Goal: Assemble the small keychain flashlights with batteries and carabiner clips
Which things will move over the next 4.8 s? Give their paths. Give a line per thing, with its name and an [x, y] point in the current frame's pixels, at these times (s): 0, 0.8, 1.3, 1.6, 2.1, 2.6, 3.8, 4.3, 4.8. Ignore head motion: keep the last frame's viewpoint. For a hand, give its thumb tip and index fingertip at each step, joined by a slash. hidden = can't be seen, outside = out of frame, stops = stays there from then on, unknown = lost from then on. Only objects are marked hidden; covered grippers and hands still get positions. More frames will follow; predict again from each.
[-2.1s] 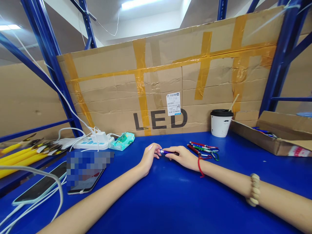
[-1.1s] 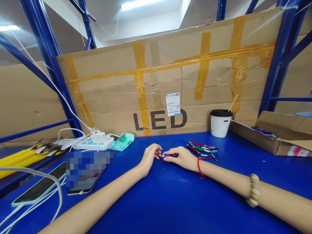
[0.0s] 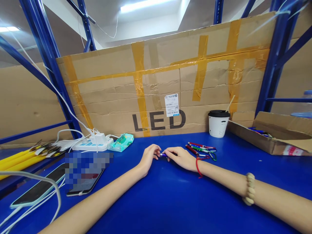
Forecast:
purple keychain flashlight: [165, 155] [166, 158] [164, 158] [167, 158] [181, 152] [184, 150] [171, 156] [173, 156] hidden
bunch of colorful keychain flashlights: [201, 151] [201, 151] [201, 151] [201, 151] [206, 152] [200, 146] [187, 154] [184, 154] [168, 152]
left hand: [158, 149]/[160, 151] [158, 148]/[160, 151] [158, 148]/[160, 151] [158, 148]/[160, 150] [159, 148]/[160, 150] [158, 148]/[160, 150] [168, 156]/[170, 148] [164, 156]/[167, 149] [162, 156]/[166, 149]
right hand: [164, 151]/[166, 161] [162, 161]/[159, 159] [164, 152]/[167, 163] [168, 158]/[166, 157] [177, 152]/[182, 138] [177, 149]/[189, 140] [168, 158]/[172, 143] [170, 157]/[185, 146] [169, 155]/[164, 150]

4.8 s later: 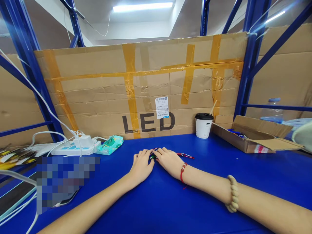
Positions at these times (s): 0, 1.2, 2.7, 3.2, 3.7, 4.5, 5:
purple keychain flashlight: hidden hidden [159, 157] [160, 157] [160, 159] [149, 149] [150, 150]
bunch of colorful keychain flashlights: [157, 154] [152, 156] [130, 152] stops
purple carabiner clip with end cap: hidden hidden hidden [168, 154] [162, 148] [155, 148] [154, 146]
left hand: [151, 158]/[155, 151] [154, 161]/[155, 151] [142, 151]/[146, 149] [151, 156]/[156, 152] [160, 164]/[158, 163] [149, 146]/[149, 149] [153, 149]/[151, 153]
right hand: [158, 157]/[153, 152] [159, 158]/[156, 154] [159, 161]/[158, 158] [161, 148]/[160, 145] [162, 146]/[158, 143] [157, 147]/[154, 145] [155, 152]/[154, 151]

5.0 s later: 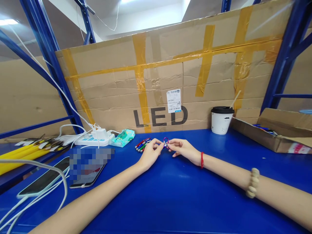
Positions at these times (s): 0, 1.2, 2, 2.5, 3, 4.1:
left hand: [165, 142]/[162, 147] [162, 142]/[165, 140] [164, 144]/[166, 143] [166, 142]/[162, 150] [166, 142]/[161, 151] [165, 143]/[161, 154]
right hand: [167, 146]/[166, 145] [166, 147]/[165, 146] [165, 153]/[162, 151] [166, 144]/[166, 151] [164, 152]/[162, 151] [166, 151]/[164, 155]

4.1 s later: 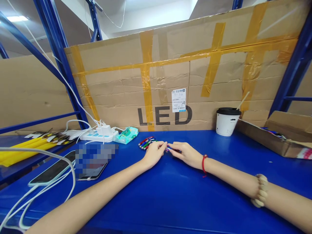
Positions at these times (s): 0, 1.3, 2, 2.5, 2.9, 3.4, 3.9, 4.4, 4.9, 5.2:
purple keychain flashlight: [167, 149] [164, 142] [165, 147] [166, 149] [166, 149] [166, 146] [167, 147] [167, 149] stops
left hand: [169, 142]/[165, 152] [169, 141]/[168, 145] [170, 145]/[169, 145] [171, 148]/[168, 150] [171, 148]/[168, 150] [170, 147]/[168, 147] [170, 147]/[171, 149] [171, 150]/[171, 149] [171, 152]/[175, 148] [169, 152]/[173, 146]
right hand: [169, 150]/[167, 154] [189, 144]/[187, 146] [174, 137]/[173, 145] [171, 141]/[170, 147] [171, 141]/[171, 147] [171, 143]/[168, 144] [171, 145]/[169, 145] [176, 144]/[174, 145] [181, 143]/[177, 143] [175, 143]/[170, 144]

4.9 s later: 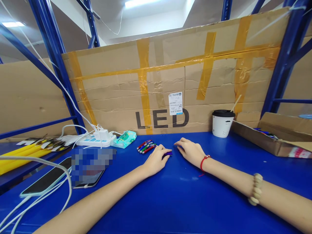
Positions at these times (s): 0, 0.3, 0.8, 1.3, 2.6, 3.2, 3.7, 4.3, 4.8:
purple keychain flashlight: [167, 153] [168, 152] [169, 148] [184, 137] [186, 142] [184, 144] stops
red keychain flashlight: hidden hidden hidden [157, 146] [161, 147] [162, 145] [163, 149] stops
left hand: [169, 155]/[173, 151] [167, 155]/[172, 149] [166, 151]/[170, 143] [175, 160]/[179, 156] [167, 155]/[167, 148] [165, 154]/[168, 150] [162, 153]/[165, 150] [164, 155]/[165, 152] [160, 154]/[166, 148]
right hand: [179, 146]/[175, 146] [173, 146]/[169, 147] [171, 149]/[169, 148] [189, 137]/[189, 138] [183, 143]/[180, 145] [171, 143]/[184, 150] [167, 152]/[182, 157] [168, 165]/[159, 157] [166, 155]/[160, 160]

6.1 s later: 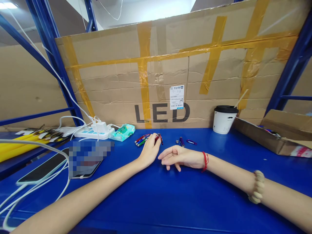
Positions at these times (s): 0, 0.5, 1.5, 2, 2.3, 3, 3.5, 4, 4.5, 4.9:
red keychain flashlight: [157, 138] [160, 143] [161, 148] stops
left hand: [160, 138]/[161, 141] [160, 143]/[166, 142] [162, 149]/[166, 150] [163, 149]/[167, 150] [162, 150]/[166, 150] [164, 153]/[167, 150] stops
right hand: [165, 163]/[156, 159] [166, 164]/[158, 161] [166, 163]/[158, 162] [164, 164]/[159, 164] [163, 151]/[174, 164] [161, 149]/[173, 162] [160, 153]/[168, 163] [160, 155]/[168, 165] [160, 154]/[167, 165] [162, 163]/[162, 167]

